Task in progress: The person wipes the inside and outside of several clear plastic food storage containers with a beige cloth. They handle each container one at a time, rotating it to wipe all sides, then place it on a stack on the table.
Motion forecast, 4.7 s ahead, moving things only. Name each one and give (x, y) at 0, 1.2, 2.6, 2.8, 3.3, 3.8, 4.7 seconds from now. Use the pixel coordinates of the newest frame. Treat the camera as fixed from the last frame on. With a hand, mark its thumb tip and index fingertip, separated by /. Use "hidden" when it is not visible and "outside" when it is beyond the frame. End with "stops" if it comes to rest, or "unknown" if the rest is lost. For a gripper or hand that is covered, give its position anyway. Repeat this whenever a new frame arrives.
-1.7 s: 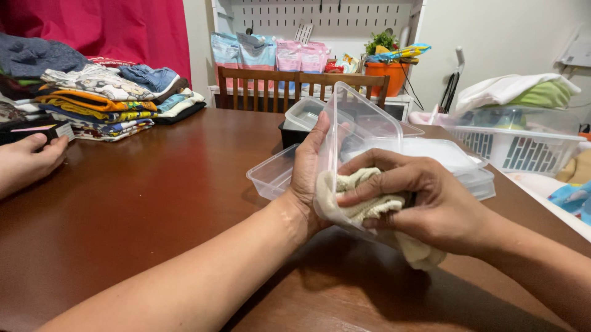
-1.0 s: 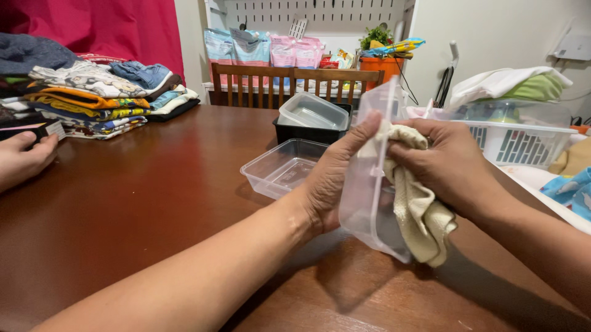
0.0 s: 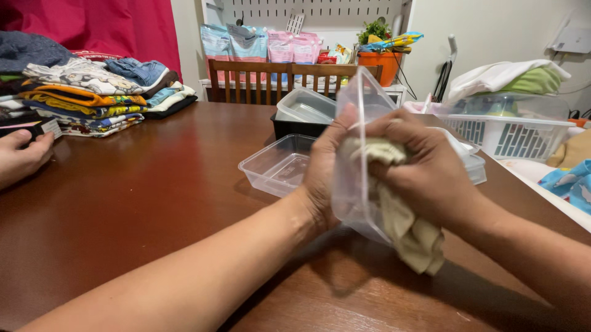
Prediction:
clear plastic container: (368, 157) (348, 134) (370, 157) (362, 149) (362, 154) (382, 180) (348, 142)
beige cloth: (402, 203) (400, 217) (390, 184) (371, 182) (365, 173) (402, 173) (381, 194)
left hand: (346, 103)/(400, 125) (333, 98)/(349, 89) (371, 123)/(405, 135) (349, 111)/(386, 127) (346, 113)/(383, 136) (397, 134)/(413, 134) (353, 113)/(372, 115)
right hand: (368, 165)/(349, 150) (358, 168)/(346, 175) (376, 148)/(369, 133) (380, 166)/(351, 153) (351, 206)/(334, 170) (391, 161)/(383, 124) (380, 201)/(348, 168)

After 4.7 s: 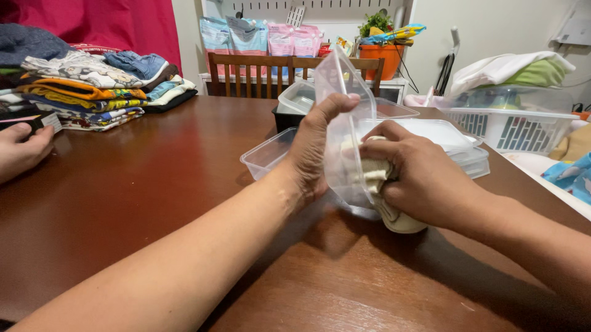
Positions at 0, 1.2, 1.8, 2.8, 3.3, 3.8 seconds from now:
clear plastic container: (347, 129) (383, 171) (360, 151) (354, 131) (376, 158) (368, 149)
beige cloth: (380, 183) (399, 132) (364, 166) (372, 162) (399, 145) (386, 158)
left hand: (352, 99)/(372, 103) (378, 115)/(415, 126) (339, 99)/(382, 123) (335, 83)/(378, 96) (363, 102)/(401, 119) (352, 100)/(388, 106)
right hand: (380, 189)/(348, 156) (396, 155)/(381, 123) (375, 194)/(346, 185) (379, 188)/(354, 183) (391, 154)/(375, 148) (384, 165)/(365, 157)

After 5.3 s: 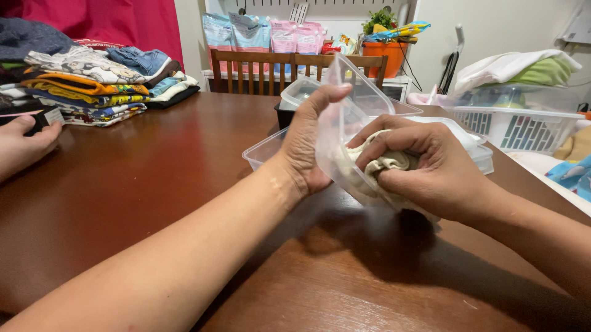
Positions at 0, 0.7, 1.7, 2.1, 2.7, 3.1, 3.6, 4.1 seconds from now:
clear plastic container: (358, 129) (309, 104) (340, 126) (338, 127) (356, 147) (358, 142) (363, 137) (381, 144)
beige cloth: (379, 164) (416, 209) stops
clear plastic lid: (448, 129) (448, 129) (448, 129) (403, 128) (356, 97) (350, 108) (358, 107) (388, 134)
left hand: (341, 92)/(371, 91) (263, 61)/(309, 64) (296, 95)/(316, 106) (295, 98)/(316, 107) (321, 111)/(337, 117) (323, 104)/(345, 107) (323, 77)/(346, 83) (337, 97)/(328, 80)
right hand: (383, 176)/(359, 169) (381, 173)/(375, 188) (430, 153)/(430, 144) (435, 142)/(437, 138) (410, 132)/(414, 122) (406, 136)/(399, 126) (428, 109)/(415, 109) (424, 116)/(417, 121)

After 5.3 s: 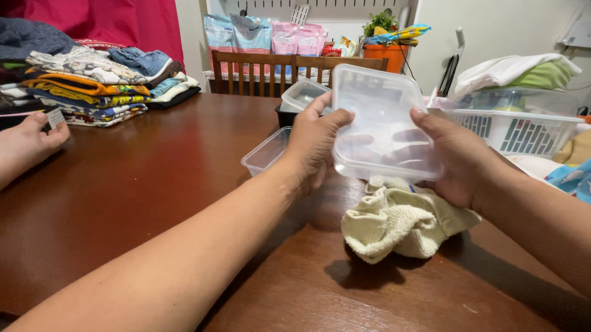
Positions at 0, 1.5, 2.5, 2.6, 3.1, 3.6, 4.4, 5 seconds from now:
clear plastic container: (383, 129) (379, 157) (354, 148) (335, 131) (281, 116) (262, 130) (277, 162) (269, 156)
clear plastic lid: (383, 122) (378, 152) (354, 137) (333, 118) (280, 101) (263, 117) (278, 149) (301, 165)
clear plastic container: (270, 153) (270, 153) (270, 153) (270, 153) (270, 153) (319, 168) (368, 123) (349, 120)
left hand: (350, 116)/(348, 95) (313, 97)/(329, 107) (329, 105)/(340, 113) (304, 92)/(314, 97) (251, 93)/(261, 95) (239, 110)/(249, 115) (252, 134)/(246, 129) (326, 99)/(340, 111)
right hand: (415, 110)/(403, 128) (396, 108)/(377, 142) (437, 108)/(405, 110) (405, 128)/(383, 131) (328, 205)/(300, 165) (348, 183)/(352, 186) (391, 138)/(388, 141) (370, 156)/(367, 151)

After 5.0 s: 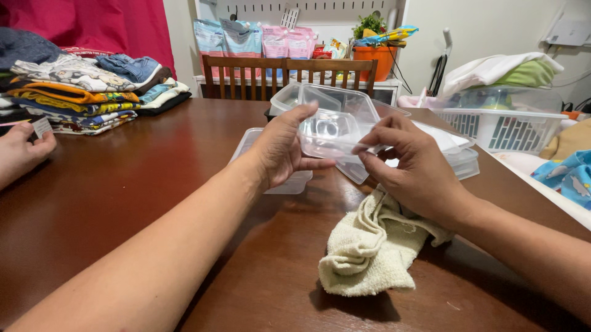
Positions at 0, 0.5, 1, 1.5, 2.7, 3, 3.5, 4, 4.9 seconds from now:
beige cloth: (377, 244) (379, 245) (376, 233) (362, 199) (410, 131) (366, 138) (377, 158) (386, 159) (357, 154)
clear plastic container: (337, 122) (317, 115) (316, 118) (315, 119) (313, 107) (336, 93) (357, 95) (358, 105) (352, 121)
left hand: (314, 102)/(329, 113) (291, 116)/(296, 114) (291, 116)/(293, 112) (292, 116)/(294, 111) (301, 120)/(301, 98) (325, 131)/(319, 116) (332, 140)/(352, 131) (338, 90)/(368, 109) (327, 88)/(374, 129)
right hand: (358, 157)/(356, 152) (380, 238)/(352, 204) (380, 239)/(346, 197) (386, 160)/(375, 163) (423, 96)/(435, 85) (359, 160)/(379, 144) (372, 180)/(360, 149) (379, 156)/(360, 142) (367, 180)/(340, 136)

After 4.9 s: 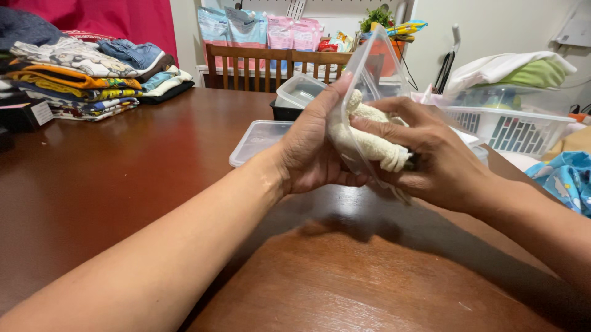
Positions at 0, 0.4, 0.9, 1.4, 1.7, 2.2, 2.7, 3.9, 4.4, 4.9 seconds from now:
beige cloth: (371, 143) (407, 127) (392, 138) (404, 133) (434, 104) (441, 107) (404, 151) (401, 130) (408, 130) (390, 169)
clear plastic container: (371, 106) (389, 134) (382, 120) (385, 124) (396, 132) (396, 135) (380, 105) (379, 104) (384, 113) (365, 92)
left hand: (340, 75)/(385, 120) (381, 96)/(413, 131) (365, 82)/(403, 131) (372, 91)/(402, 132) (399, 101)/(414, 136) (398, 111)/(408, 126) (364, 86)/(395, 120) (367, 80)/(388, 105) (373, 84)/(395, 111) (354, 77)/(379, 110)
right hand: (376, 173)/(351, 126) (391, 132)/(395, 108) (376, 152)/(364, 120) (387, 126)/(378, 121) (421, 89)/(412, 83) (440, 85)/(429, 81) (390, 145)/(378, 133) (398, 138)/(388, 116) (410, 139)/(399, 118) (378, 172)/(354, 161)

